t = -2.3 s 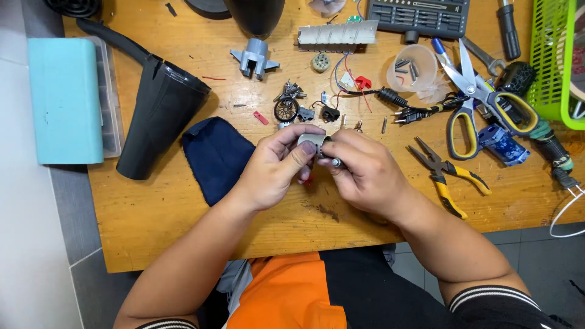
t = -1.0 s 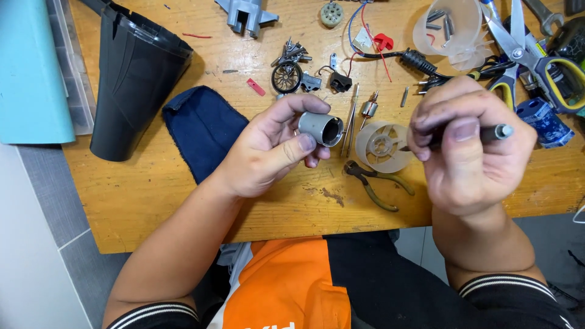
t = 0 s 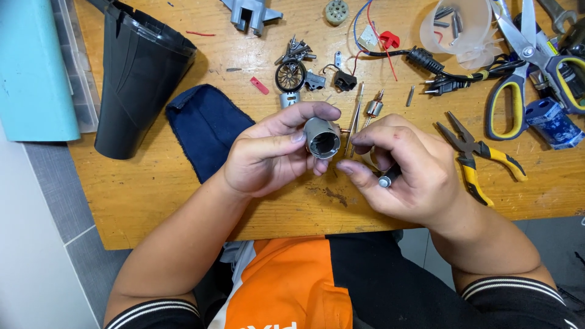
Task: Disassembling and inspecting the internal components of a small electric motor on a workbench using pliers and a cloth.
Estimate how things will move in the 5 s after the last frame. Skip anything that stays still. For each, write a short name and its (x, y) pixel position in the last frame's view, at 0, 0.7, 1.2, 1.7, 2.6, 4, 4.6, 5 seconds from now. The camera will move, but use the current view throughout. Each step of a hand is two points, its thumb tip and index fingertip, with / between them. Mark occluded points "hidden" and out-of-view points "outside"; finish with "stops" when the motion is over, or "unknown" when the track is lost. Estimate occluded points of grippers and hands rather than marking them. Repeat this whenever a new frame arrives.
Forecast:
grey cylindrical motor casing: (322, 139) (319, 145) (337, 145) (345, 154) (325, 149) (329, 147) (327, 153) (335, 155)
grey precision screwdriver: (390, 175) (388, 177) (391, 158) (392, 154) (509, 165) (354, 182) (351, 191) (369, 192)
left hand: (305, 138)/(333, 114) (301, 143)/(333, 121) (326, 153)/(342, 124) (337, 166)/(350, 137) (310, 136)/(342, 130) (318, 133)/(343, 136) (320, 125)/(335, 155) (324, 153)/(349, 147)
right hand: (341, 167)/(359, 140) (342, 168)/(356, 144) (347, 154)/(350, 145) (360, 155)/(352, 147) outside/(535, 202) (364, 171)/(341, 157) (324, 173)/(338, 166) (341, 172)/(349, 171)

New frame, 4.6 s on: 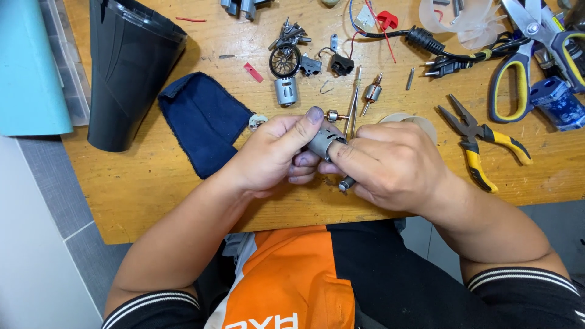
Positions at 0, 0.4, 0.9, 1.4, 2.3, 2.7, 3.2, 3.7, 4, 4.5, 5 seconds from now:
grey cylindrical motor casing: (326, 142) (334, 143) (342, 167) (337, 147) (339, 152) (338, 150) (341, 152) (336, 151) (337, 154) (329, 148) (338, 142)
grey precision screwdriver: (352, 179) (370, 179) (373, 204) (369, 186) (385, 192) (390, 182) (395, 177) (404, 183) (392, 153) (472, 169) (471, 179)
left hand: (318, 113)/(335, 144) (323, 141)/(349, 134) (334, 135)/(325, 179) (322, 138)/(351, 144) (325, 155)/(350, 132) (326, 151)/(350, 133) (329, 152)/(352, 137) (322, 153)/(348, 133) (325, 158)/(351, 141) (313, 145)/(343, 132) (322, 135)/(352, 121)
right hand: (324, 161)/(338, 154) (341, 160)/(349, 159) (334, 188)/(366, 179) (373, 171)/(354, 157) (346, 169)/(328, 177) (354, 169)/(329, 169) (363, 164)/(337, 166) (346, 173)/(350, 166) (350, 163)/(371, 151) (437, 152)/(444, 178) outside/(503, 194)

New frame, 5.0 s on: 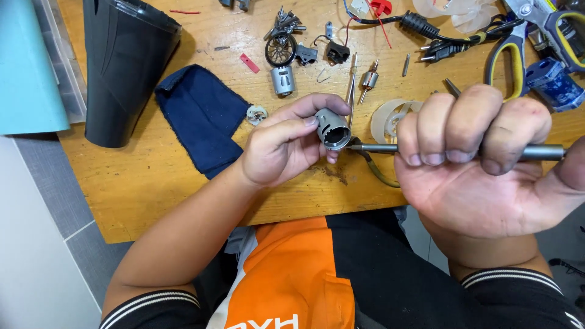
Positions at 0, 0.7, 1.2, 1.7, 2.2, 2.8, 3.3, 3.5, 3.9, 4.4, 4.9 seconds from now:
grey cylindrical motor casing: (333, 130) (338, 126) (337, 120) (336, 118) (332, 127) (340, 143) (342, 137) (344, 135) (345, 132) (343, 132) (324, 128)
grey precision screwdriver: (462, 150) (457, 162) (421, 178) (443, 194) (410, 206) (365, 209) (380, 200) (401, 195) (444, 161) (447, 158) (380, 170)
left hand: (317, 123)/(346, 109) (323, 125)/(345, 104) (325, 119)/(342, 91) (320, 119)/(343, 89) (317, 132)/(341, 89) (323, 141)/(350, 118) (326, 136)/(350, 118) (330, 136)/(351, 113) (331, 130)/(350, 111) (327, 130)/(350, 109) (314, 110)/(342, 116)
right hand: outside/(494, 165) (581, 189)/(463, 190) (491, 234)/(412, 211) (561, 288)/(449, 244) (429, 282)/(421, 280) (352, 284)/(362, 258) (377, 273)/(376, 245) (431, 252)/(408, 237) (514, 184)/(454, 201) (522, 174)/(458, 195) (353, 145)/(339, 131)

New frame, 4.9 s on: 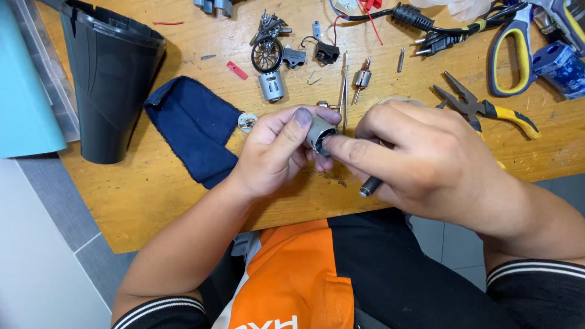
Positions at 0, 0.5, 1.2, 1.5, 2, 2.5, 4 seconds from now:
grey cylindrical motor casing: (319, 134) (297, 121) (301, 116) (300, 113) (295, 102) (303, 117) (265, 86)
grey precision screwdriver: (377, 178) (506, 134) (478, 192) (436, 180) (429, 192) (479, 172) (499, 125)
yellow-handled needle-nose pliers: (475, 111) (475, 111) (420, 144) (389, 136) (388, 135) (367, 135) (435, 84)
left hand: (307, 117)/(337, 120) (276, 93)/(310, 103) (289, 99)/(313, 104) (286, 97)/(310, 98) (276, 88)/(301, 87) (294, 103)/(314, 104) (242, 71)/(276, 63)
right hand: (348, 153)/(332, 139) (458, 149)/(508, 115) (441, 183)/(472, 175) (411, 181)/(444, 167) (409, 174)/(452, 173) (391, 174)/(428, 170) (447, 122)/(500, 125)

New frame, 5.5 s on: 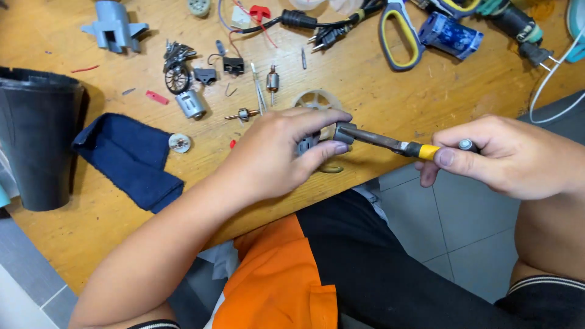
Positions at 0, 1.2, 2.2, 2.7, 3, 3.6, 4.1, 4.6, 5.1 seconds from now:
grey cylindrical motor casing: (308, 143) (358, 62) (260, 158) (267, 164) (272, 169) (299, 185) (303, 185) (308, 178) (298, 184)
grey precision screwdriver: (468, 146) (510, 156) (479, 158) (445, 183) (441, 184) (419, 174) (333, 203) (343, 187) (343, 212)
yellow-handled needle-nose pliers: (407, 148) (462, 134) (426, 120) (402, 150) (402, 147) (375, 131) (373, 125) stops
dark curved magnet: (344, 133) (382, 84) stops
left hand: (343, 148)/(349, 118) (373, 30)/(383, 20) (259, 166)/(269, 134) (249, 168)/(283, 142) (257, 175)/(283, 148) (295, 201)/(299, 151) (317, 212)/(315, 139) (319, 192)/(319, 141) (287, 173)/(308, 174)
right hand: (433, 158)/(420, 178) (477, 150)/(460, 163) (431, 150)/(455, 150) (407, 176)/(425, 177) (410, 174)/(428, 175) (378, 154)/(393, 142) (336, 179)/(314, 175) (322, 167)/(328, 166) (312, 202)/(301, 178)

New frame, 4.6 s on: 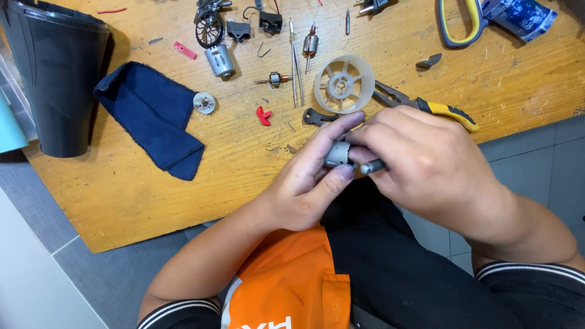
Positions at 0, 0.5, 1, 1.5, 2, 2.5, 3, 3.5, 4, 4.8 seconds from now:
grey cylindrical motor casing: (338, 154) (326, 159) (318, 154) (317, 159) (323, 157) (324, 150) (333, 145) (371, 123) (368, 123) (373, 117)
grey precision screwdriver: (376, 166) (373, 192) (359, 187) (355, 191) (370, 186) (469, 62) (459, 58) (467, 141) (469, 135) (466, 136)
dark curved magnet: (429, 62) (429, 62) (429, 62) (429, 62) (429, 62) (429, 62) (424, 55) (417, 118) (425, 117) (426, 118)
dark curved magnet: hidden hidden hidden hidden hidden (442, 49) (427, 42) (424, 111) (415, 102) (431, 107)
left hand: (349, 169)/(355, 115) (316, 146)/(337, 150) (320, 153)/(332, 145) (315, 150)/(329, 152) (323, 152)/(335, 153) (327, 149)/(335, 144) (340, 145)/(345, 139) (423, 129)/(418, 130) (418, 117)/(417, 114) (424, 116)/(421, 107)
right hand: (356, 143)/(362, 142) (340, 179)/(332, 152) (338, 158)/(336, 147) (338, 172)/(325, 156) (352, 166)/(335, 165) (450, 55)/(455, 47) (440, 57)/(441, 45) (439, 124)/(430, 121) (416, 120)/(427, 94) (426, 123)/(441, 96)

